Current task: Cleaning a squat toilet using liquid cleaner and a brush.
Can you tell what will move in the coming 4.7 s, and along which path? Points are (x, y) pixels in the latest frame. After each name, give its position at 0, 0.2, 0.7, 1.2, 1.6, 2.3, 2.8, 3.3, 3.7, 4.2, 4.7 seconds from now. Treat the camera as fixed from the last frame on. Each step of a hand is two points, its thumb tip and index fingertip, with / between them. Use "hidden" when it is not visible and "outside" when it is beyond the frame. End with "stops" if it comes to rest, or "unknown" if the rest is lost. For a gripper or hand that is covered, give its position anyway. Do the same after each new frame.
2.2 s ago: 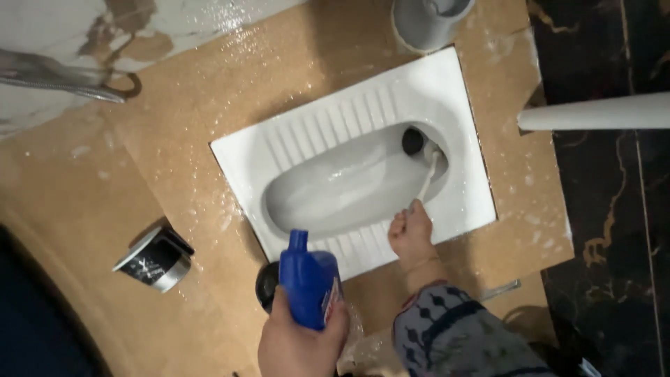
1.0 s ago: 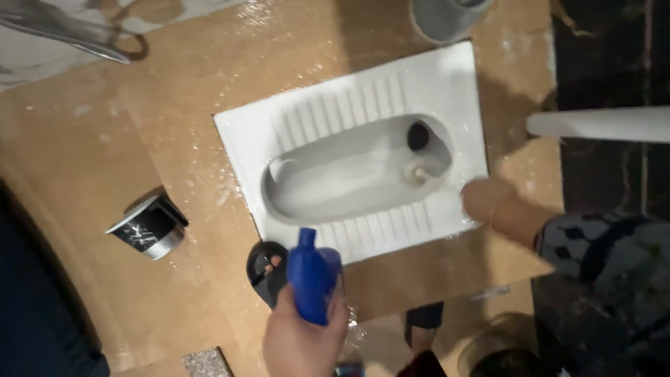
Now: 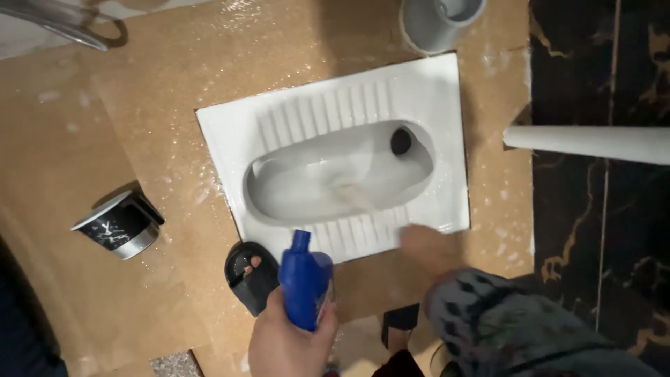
blue toilet cleaner bottle: (305, 283) (313, 282) (320, 283) (321, 279) (314, 270) (328, 278) (327, 277) (324, 299) (314, 305) (313, 338) outside
white toilet brush: (366, 207) (408, 172) (382, 158) (390, 180) (303, 184) (387, 146) (394, 157) (390, 195) (419, 202) (301, 238) (513, 294)
left hand: (337, 304)/(292, 284) (342, 306)/(300, 279) (350, 305)/(307, 282) (349, 305)/(304, 284) (344, 294)/(296, 271) (354, 300)/(311, 275) (350, 305)/(309, 268) (343, 324)/(304, 308) (339, 340)/(295, 307) (341, 369)/(297, 343) (475, 368)/(469, 358)
right hand: (395, 238)/(397, 240) (418, 209)/(422, 223) (369, 180)/(357, 198) (376, 189)/(367, 201) (350, 221)/(349, 234) (371, 171)/(368, 183) (380, 178)/(375, 186) (408, 238)/(412, 237) (440, 248)/(445, 245) (350, 294)/(353, 288) (541, 355)/(545, 373)

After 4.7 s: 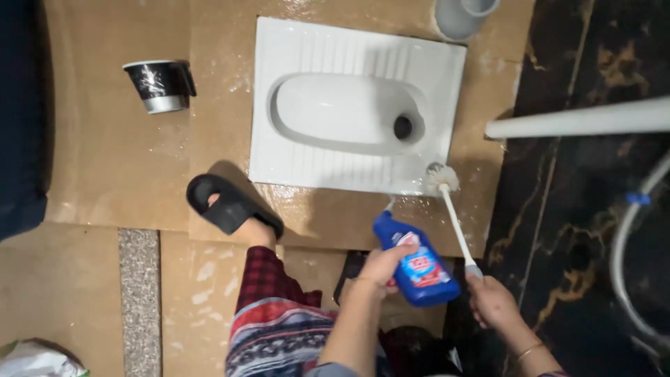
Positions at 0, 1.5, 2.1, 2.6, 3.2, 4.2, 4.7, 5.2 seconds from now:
blue toilet cleaner bottle: (418, 264) (219, 306) (217, 305) (214, 303) (237, 296) (373, 250) (444, 175) (453, 126)
white toilet brush: (455, 222) (358, 221) (376, 223) (412, 257) (346, 254) (481, 196) (480, 121) (510, 11)
grey toilet brush holder: (464, 17) (464, 17) (464, 17) (464, 17) (464, 17) (464, 17) (464, 17) (400, 31)
left hand: (412, 248)/(410, 253) (223, 302)/(217, 295) (223, 301)/(211, 303) (225, 300)/(203, 303) (257, 293)/(233, 293) (391, 249)/(360, 248) (463, 173)/(431, 165) (473, 126)/(443, 120)
right hand: (468, 271)/(468, 290) (344, 262)/(348, 270) (354, 276)/(357, 278) (397, 307)/(402, 311) (370, 300)/(372, 302) (475, 235)/(472, 251) (483, 155)/(479, 168) (521, 46)/(514, 62)

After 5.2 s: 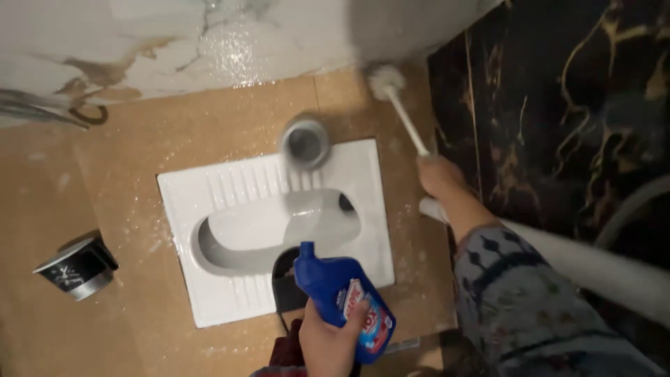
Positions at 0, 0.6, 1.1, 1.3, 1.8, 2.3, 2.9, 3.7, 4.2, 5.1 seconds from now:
blue toilet cleaner bottle: (345, 301) (292, 298) (259, 310) (235, 325) (199, 277) (234, 242) (216, 233) (342, 165) (280, 251) (109, 315)
white toilet brush: (404, 117) (339, 195) (253, 209) (238, 214) (263, 225) (273, 224) (271, 218) (365, 249) (369, 215) (160, 182)
grey toilet brush holder: (305, 143) (257, 213) (196, 211) (213, 227) (225, 224) (221, 210) (221, 206) (324, 126) (383, 92) (383, 92)
left hand: (364, 303)/(338, 289) (316, 293)/(286, 273) (282, 307)/(254, 294) (255, 317)/(229, 306) (193, 270)/(201, 264) (229, 235)/(233, 236) (219, 228)/(223, 229) (320, 190)/(319, 166) (298, 257)/(273, 240) (152, 293)/(119, 298)
right hand: (421, 153)/(422, 162) (371, 256)/(378, 256) (289, 228)/(299, 230) (278, 238)/(285, 236) (291, 247)/(308, 258) (300, 244)/(319, 256) (300, 239)/(316, 254) (389, 300)/(394, 317) (384, 269)/(395, 267) (217, 224)/(231, 221)

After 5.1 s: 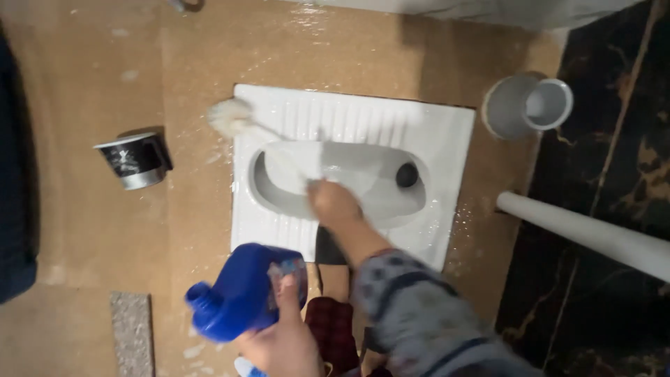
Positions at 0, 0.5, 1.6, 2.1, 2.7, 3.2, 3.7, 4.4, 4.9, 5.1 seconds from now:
blue toilet cleaner bottle: (249, 291) (411, 290) (421, 284) (405, 304) (282, 361) (236, 359) (220, 354) (209, 348) (200, 350) (220, 337)
white toilet brush: (268, 145) (455, 267) (467, 288) (436, 273) (411, 297) (301, 114) (237, 167) (214, 179) (301, 160) (295, 163)
left hand: (291, 279)/(256, 274) (424, 312)/(397, 276) (439, 307)/(406, 283) (430, 331)/(393, 308) (312, 364)/(286, 350) (264, 352)/(240, 349) (244, 342)/(213, 331) (233, 338)/(209, 340) (227, 338)/(195, 342) (247, 330)/(215, 333)
right hand: (314, 201)/(325, 200) (471, 302)/(469, 308) (503, 345)/(511, 358) (453, 324)/(457, 328) (400, 350)/(397, 357) (345, 191)/(346, 175) (282, 205)/(301, 202) (246, 248)/(264, 249) (316, 213)/(327, 219) (340, 212)/(344, 209)

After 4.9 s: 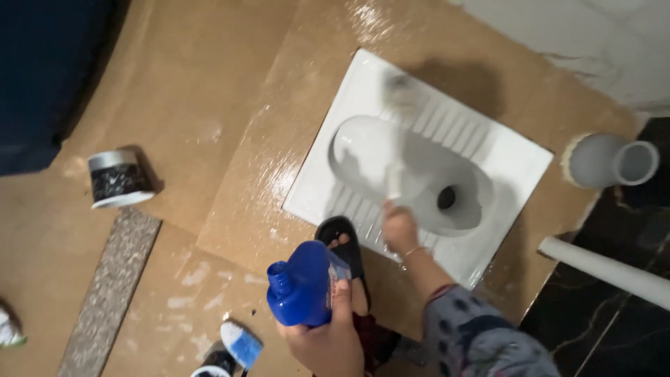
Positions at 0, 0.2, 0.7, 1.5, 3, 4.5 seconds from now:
blue toilet cleaner bottle: (308, 285) (324, 280) (355, 270) (371, 278) (376, 285) (388, 289)
white toilet brush: (396, 147) (384, 148) (358, 133) (420, 135) (518, 212) (342, 232)
left hand: (341, 281)/(303, 275) (353, 281)/(318, 275) (388, 281)/(349, 267) (405, 289)/(371, 271) (407, 299)/(366, 281) (418, 305)/(374, 286)
right hand: (393, 201)/(396, 211) (414, 209)/(414, 208) (391, 190)/(402, 195) (416, 191)/(423, 204) (447, 244)/(448, 235) (384, 302)/(379, 301)

